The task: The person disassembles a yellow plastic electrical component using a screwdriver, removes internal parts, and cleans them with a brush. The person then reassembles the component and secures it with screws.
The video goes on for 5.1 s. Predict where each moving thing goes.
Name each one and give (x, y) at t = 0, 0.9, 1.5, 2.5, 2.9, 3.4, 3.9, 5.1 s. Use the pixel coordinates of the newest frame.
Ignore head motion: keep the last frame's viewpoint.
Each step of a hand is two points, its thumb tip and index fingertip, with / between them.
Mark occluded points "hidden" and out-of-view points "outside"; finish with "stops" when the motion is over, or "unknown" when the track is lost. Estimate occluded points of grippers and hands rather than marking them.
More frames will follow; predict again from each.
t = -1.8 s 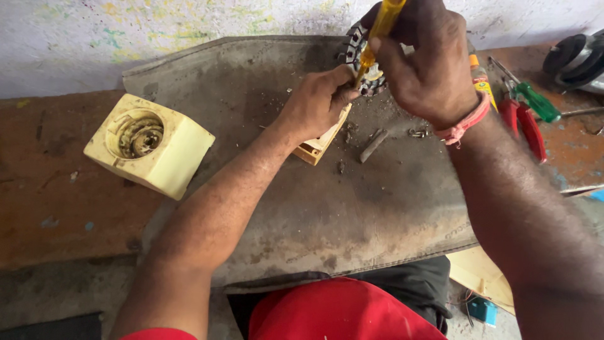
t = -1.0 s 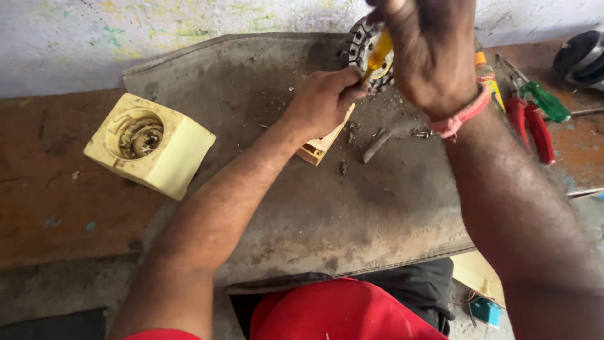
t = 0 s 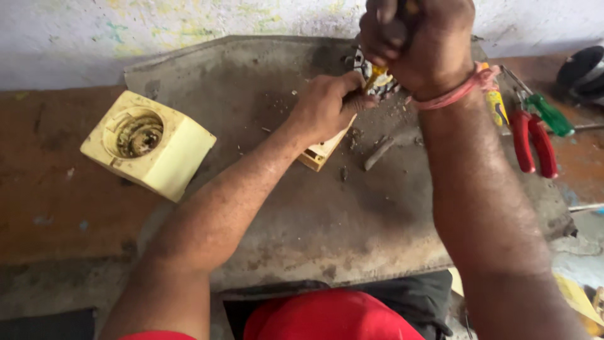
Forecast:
yellow screwdriver: (378, 69) (361, 33) (372, 32) (386, 36) (390, 35) (393, 40) (418, 30) (422, 29)
left hand: (376, 99)/(360, 94) (372, 92)/(363, 74) (368, 95)/(361, 83) (368, 96)/(368, 82) (368, 97)/(369, 80) (368, 98)/(366, 84) (350, 114)/(350, 104) (356, 108)/(375, 88)
right hand: outside/(402, 26) (368, 38)/(393, 15) (368, 46)/(377, 15) (370, 57)/(383, 13) (377, 55)/(382, 16) (389, 64)/(391, 10) (430, 23)/outside (441, 12)/outside

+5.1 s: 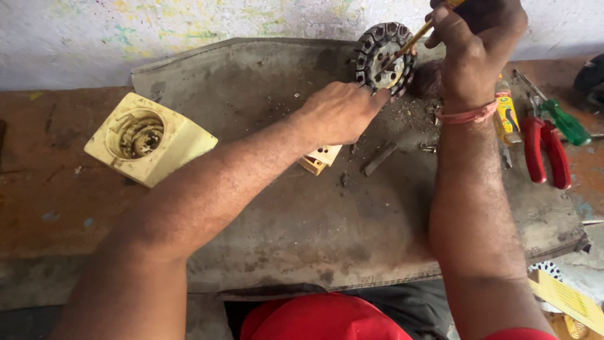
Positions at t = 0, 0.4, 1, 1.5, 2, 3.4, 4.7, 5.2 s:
yellow screwdriver: (425, 28) (426, 28) (422, 29) (430, 28) (427, 28) (440, 31) (413, 18) (372, 27)
cream socket faceplate: (327, 151) (327, 151) (327, 151) (327, 151) (327, 151) (309, 47) (297, 104) (297, 104)
white ceramic socket block: hidden hidden hidden hidden hidden (319, 129) (324, 68) (335, 64)
left hand: (358, 110)/(378, 89) (359, 115)/(378, 86) (362, 104)/(371, 86) (309, 79)/(312, 69) (287, 85)/(276, 78) (293, 39)/(313, 38) (320, 76)/(318, 53) (327, 80)/(325, 50)
right hand: (444, 11)/outside (444, 7)/outside (440, 9)/outside (450, 10)/outside (441, 14)/outside (394, 47)/(399, 50) (382, 35)/(380, 43) (352, 58)/(347, 63)

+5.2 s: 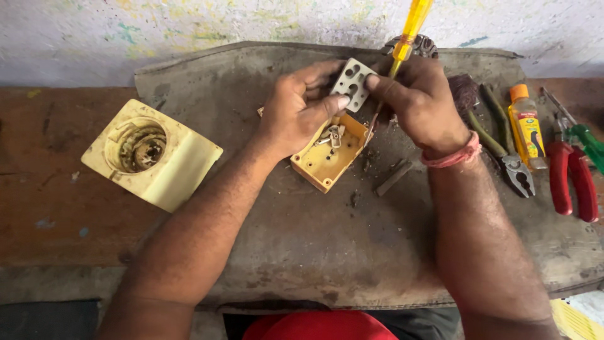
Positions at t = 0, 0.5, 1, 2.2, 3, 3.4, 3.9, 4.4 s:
yellow screwdriver: (402, 51) (403, 79) (363, 152) stops
cream socket faceplate: (262, 112) (262, 112) (262, 112) (331, 75) (300, 57) (310, 65) (303, 52) (317, 59)
white ceramic socket block: (354, 84) (330, 71) (368, 123) (383, 86) (390, 74) (410, 147) stops
left hand: (343, 101)/(343, 65) (314, 78)/(322, 52) (351, 125)/(370, 112) (299, 81)/(330, 61) (283, 66)/(298, 29) (313, 98)/(306, 24) (313, 87)/(289, 8) (296, 61)/(300, 17)
right hand: (373, 80)/(367, 83) (405, 110)/(423, 94) (398, 133)/(395, 108) (368, 113)/(392, 76) (379, 101)/(392, 80) (387, 156)/(413, 125) (337, 143)/(345, 133) (340, 145)/(343, 137)

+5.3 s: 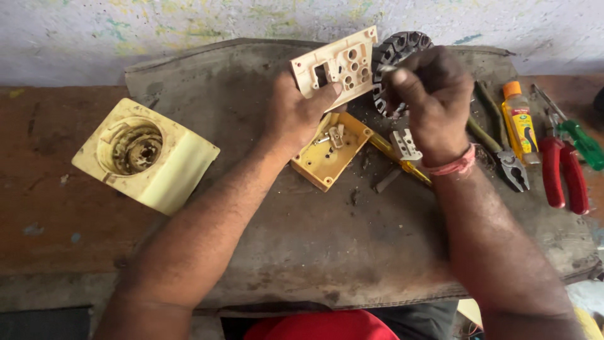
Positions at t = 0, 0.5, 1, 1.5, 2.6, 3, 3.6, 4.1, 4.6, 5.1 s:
cream socket faceplate: (336, 70) (345, 72) (348, 70) (362, 68) (397, 98) (326, 67) (340, 84) (343, 86) (345, 89) (346, 91)
double-barrel metal socket contact: (388, 68) (363, 86) (362, 88) (368, 86) (393, 77) (403, 73) (388, 81) (375, 86) (367, 95) (364, 97)
left hand: (339, 86)/(342, 72) (343, 95)/(345, 75) (347, 99)/(351, 73) (353, 102)/(352, 66) (380, 120)/(380, 96) (326, 81)/(329, 64) (342, 96)/(347, 85) (345, 96)/(350, 88) (346, 101)/(354, 88) (345, 103)/(355, 88)
right hand: (396, 73)/(405, 73) (366, 90)/(376, 84) (366, 93)/(372, 88) (371, 93)/(379, 94) (413, 120)/(398, 86) (406, 82)/(407, 71) (392, 81)/(397, 79) (386, 88)/(392, 85) (378, 95)/(382, 96) (379, 96)/(377, 101)

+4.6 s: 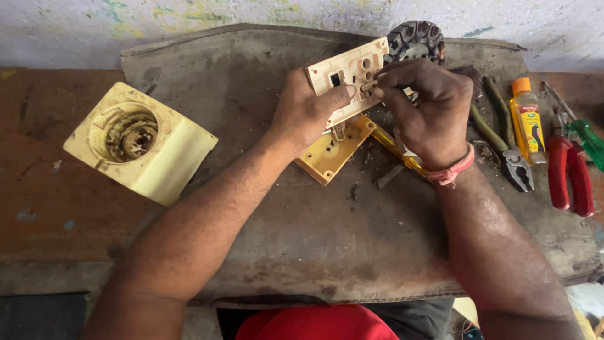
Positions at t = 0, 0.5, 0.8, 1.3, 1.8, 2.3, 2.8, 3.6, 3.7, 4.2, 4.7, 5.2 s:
double-barrel metal socket contact: (371, 86) (368, 88) (368, 86) (367, 88) (364, 92) hidden hidden (379, 85) (405, 67) (416, 63) (412, 69) (366, 93)
left hand: (349, 92)/(357, 79) (348, 94)/(358, 79) (348, 91)/(357, 74) (341, 90)/(356, 78) (343, 89)/(355, 74) (355, 97)/(320, 36) (359, 99)/(323, 30) (352, 76)/(335, 45) (340, 72)/(329, 44) (334, 65)/(320, 33) (331, 64)/(318, 33) (336, 70)/(323, 30)
right hand: (382, 86)/(386, 87) (384, 87)/(381, 92) (381, 87)/(381, 89) (377, 95)/(381, 88) (365, 130)/(386, 43) (353, 119)/(377, 55) (349, 130)/(383, 50) (383, 85)/(388, 87) (412, 66)/(418, 64) (429, 60)/(430, 55) (424, 63)/(425, 60) (378, 91)/(375, 89)

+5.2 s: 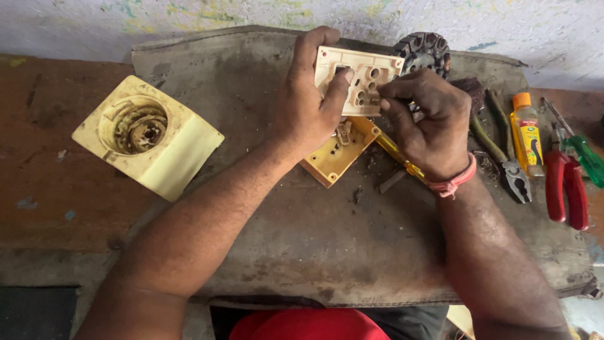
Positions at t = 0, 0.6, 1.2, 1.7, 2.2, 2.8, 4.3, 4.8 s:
cream socket faceplate: (357, 82) (359, 85) (362, 85) (358, 87) (335, 69) (310, 49) (339, 66) (349, 75)
yellow plastic switch box: (340, 150) (340, 150) (340, 150) (340, 150) (340, 150) (326, 130) (332, 133) (332, 133)
double-barrel metal socket contact: (375, 99) (363, 103) (368, 101) (365, 103) (347, 76) (326, 54) (353, 69) (364, 80)
small metal terminal pin: (329, 135) (329, 135) (329, 135) (329, 135) (329, 135) (329, 135) (472, 49) (415, 67)
left hand: (345, 74)/(335, 35) (349, 83)/(341, 39) (348, 86)/(341, 39) (351, 84)/(346, 42) (325, 63)/(314, 29) (299, 40)/(285, 15) (326, 58)/(316, 30) (337, 74)/(330, 45)
right hand: (386, 97)/(383, 96) (375, 104)/(373, 95) (377, 102)/(377, 95) (371, 104)/(373, 90) (385, 109)/(387, 108) (349, 165)/(337, 157) (473, 62)/(484, 42) (412, 74)/(421, 66)

